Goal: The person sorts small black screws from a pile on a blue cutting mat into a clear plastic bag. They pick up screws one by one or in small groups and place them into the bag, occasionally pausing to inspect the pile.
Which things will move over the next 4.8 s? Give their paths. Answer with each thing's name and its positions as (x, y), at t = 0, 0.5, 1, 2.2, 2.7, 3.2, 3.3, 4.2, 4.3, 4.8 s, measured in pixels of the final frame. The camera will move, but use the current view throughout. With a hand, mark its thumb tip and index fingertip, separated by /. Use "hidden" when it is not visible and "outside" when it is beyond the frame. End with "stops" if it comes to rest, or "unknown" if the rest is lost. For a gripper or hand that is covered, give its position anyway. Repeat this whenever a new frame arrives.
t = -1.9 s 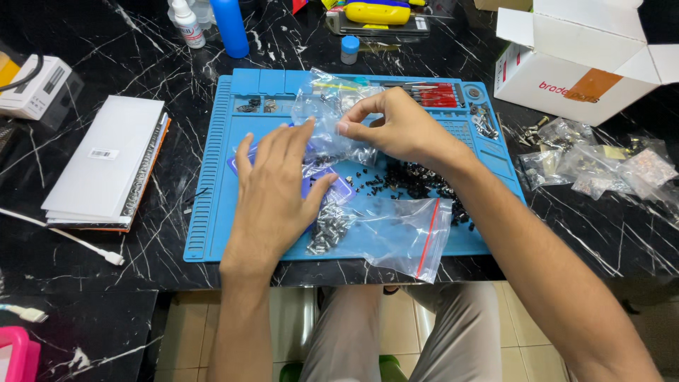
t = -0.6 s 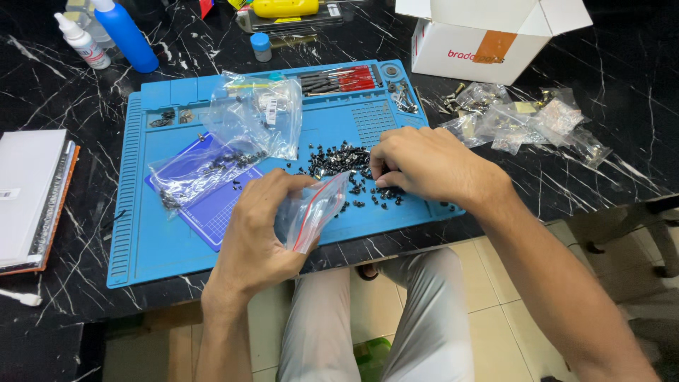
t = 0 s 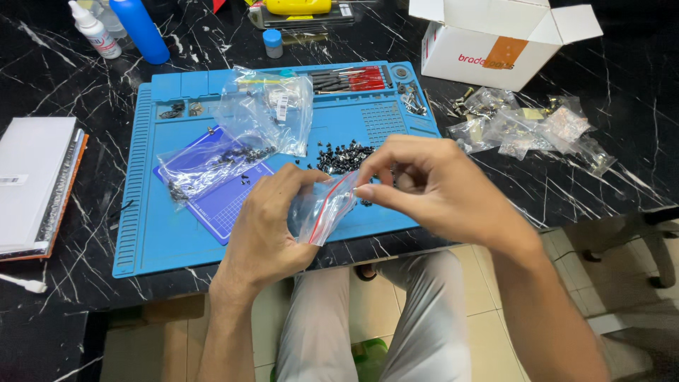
clear zip bag with red seal and silver screws: (321, 210) (322, 204) (303, 192) (294, 237) (322, 239) stops
left hand: (327, 216)/(330, 183) (338, 209)/(331, 182) (314, 189)/(322, 168) (308, 242)/(320, 229) (337, 198)/(342, 178) (335, 200)/(340, 203) (335, 200)/(338, 204) (330, 172)/(340, 175) (334, 163)/(337, 158) (376, 160)/(375, 149)
right hand: (357, 192)/(358, 191) (362, 178)/(357, 179) (349, 196)/(347, 190) (356, 172)/(360, 177) (350, 174)/(356, 177) (355, 166)/(357, 156) (357, 168)/(359, 154) (375, 142)/(366, 136) (375, 145)/(364, 133) (378, 157)/(363, 126)

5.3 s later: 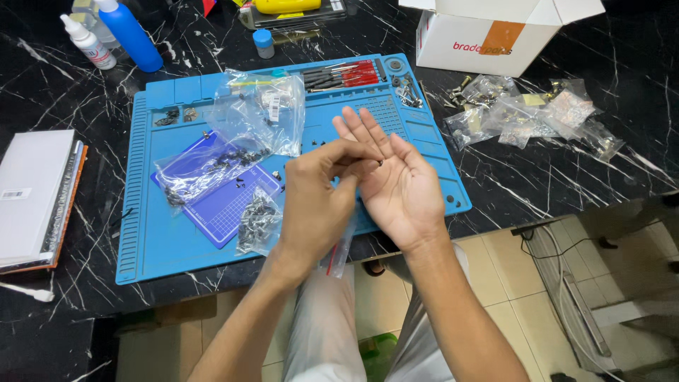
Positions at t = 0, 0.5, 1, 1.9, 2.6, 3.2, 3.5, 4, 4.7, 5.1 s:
clear zip bag with red seal and silver screws: (267, 225) (267, 225) (267, 225) (225, 183) (226, 211) stops
small handful of black screws: (380, 162) (408, 192) (410, 194) (403, 194) (409, 194) (418, 195) stops
left hand: (373, 161)/(381, 155) (388, 171)/(394, 172) (382, 205)/(360, 150) (207, 174)/(217, 153) (343, 226)/(339, 206) (361, 192)/(362, 187) (345, 184)/(360, 186) (352, 177)/(359, 154) (330, 187)/(325, 185) (335, 181)/(334, 177)
right hand: (390, 137)/(360, 109) (413, 134)/(374, 110) (419, 139)/(385, 113) (390, 178)/(370, 115) (410, 148)/(394, 122) (447, 145)/(411, 127) (448, 148)/(409, 131) (440, 145)/(400, 130) (442, 145)/(402, 129) (449, 145)/(408, 128)

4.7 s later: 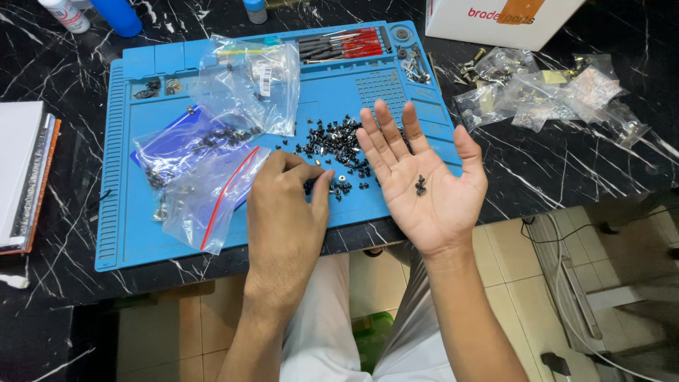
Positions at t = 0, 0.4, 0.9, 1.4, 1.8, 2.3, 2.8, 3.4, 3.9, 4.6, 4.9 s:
small handful of black screws: (420, 186) (424, 185) (425, 185) (446, 179) (450, 180) (448, 181) (465, 179) (466, 182) (463, 181) (471, 178) (484, 177)
left hand: (329, 172)/(323, 170) (334, 166)/(333, 161) (364, 165)/(361, 162) (378, 164)/(376, 156) (379, 163)/(375, 161) (403, 154)/(408, 145) (412, 188)/(402, 180) (392, 170)/(393, 186) (428, 176)/(431, 173) (408, 177)/(401, 170) (414, 178)/(407, 177)
right hand: (456, 128)/(412, 109) (463, 128)/(418, 107) (466, 128)/(419, 108) (492, 125)/(451, 98) (495, 126)/(456, 99) (495, 126)/(453, 100) (514, 127)/(474, 99) (515, 128)/(476, 100) (512, 126)/(470, 101) (519, 124)/(480, 97) (536, 124)/(498, 96)

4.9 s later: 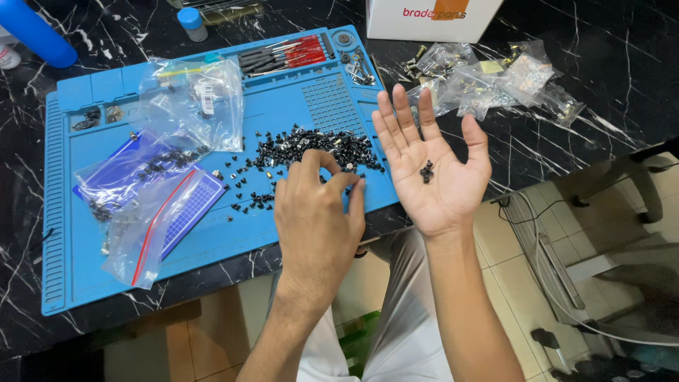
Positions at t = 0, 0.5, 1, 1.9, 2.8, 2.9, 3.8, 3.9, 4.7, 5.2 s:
small handful of black screws: (426, 171) (429, 172) (428, 173) (415, 179) (418, 178) (420, 177) (419, 178) stops
left hand: (360, 179)/(353, 179) (361, 170)/(352, 158) (369, 154)/(363, 159) (383, 160)/(389, 159) (352, 147)/(346, 135) (361, 153)/(357, 139) (317, 160)/(311, 144) (320, 157)/(317, 144) (330, 143)/(336, 143) (372, 165)/(379, 164)
right hand: (465, 115)/(428, 92) (468, 116)/(430, 95) (465, 118)/(429, 97) (450, 122)/(410, 101) (455, 120)/(418, 100) (456, 120)/(419, 100) (455, 120)/(418, 101) stops

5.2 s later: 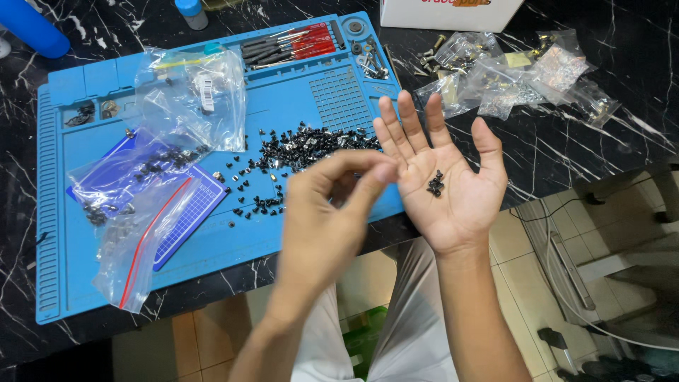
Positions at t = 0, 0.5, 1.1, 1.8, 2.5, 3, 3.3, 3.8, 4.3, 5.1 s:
small handful of black screws: (436, 185) (438, 181) (442, 180) (446, 179) (444, 179) (441, 180) (439, 181) (438, 183) (435, 183) (417, 181)
left hand: (390, 167)/(396, 166) (327, 137)/(336, 129) (362, 145)/(357, 146) (367, 142)/(368, 145) (334, 135)/(345, 130) (344, 147)/(349, 141) (311, 148)/(315, 131) (320, 172)/(312, 157) (306, 181)/(300, 155) (294, 189)/(296, 176)
right hand: (477, 120)/(436, 99) (479, 119)/(440, 98) (487, 118)/(447, 96) (489, 118)/(452, 97) (485, 119)/(449, 100) (480, 120)/(447, 102) (479, 122)/(445, 103) (477, 123)/(442, 104) (474, 125)/(440, 105) (448, 117)/(417, 103)

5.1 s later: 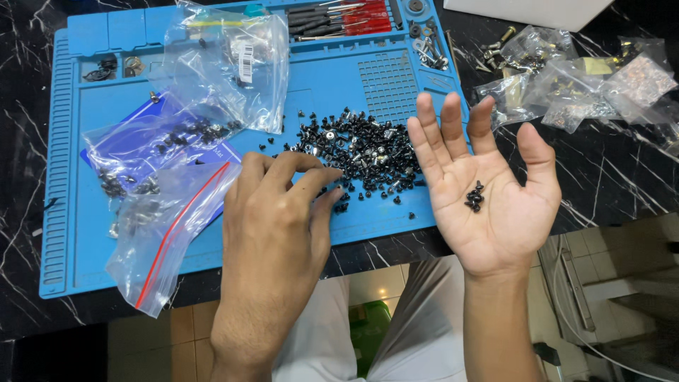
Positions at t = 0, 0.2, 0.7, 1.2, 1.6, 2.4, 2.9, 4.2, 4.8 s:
left hand: (334, 188)/(337, 174) (362, 183)/(348, 175) (352, 175)/(345, 174) (353, 172)/(346, 178) (370, 171)/(362, 178) (311, 176)/(318, 160) (296, 190)/(311, 187) (269, 186)/(285, 177) (298, 186)/(296, 187)
right hand: (524, 128)/(490, 108) (520, 129)/(483, 108) (515, 131)/(479, 111) (518, 131)/(478, 110) (514, 131)/(473, 110) stops

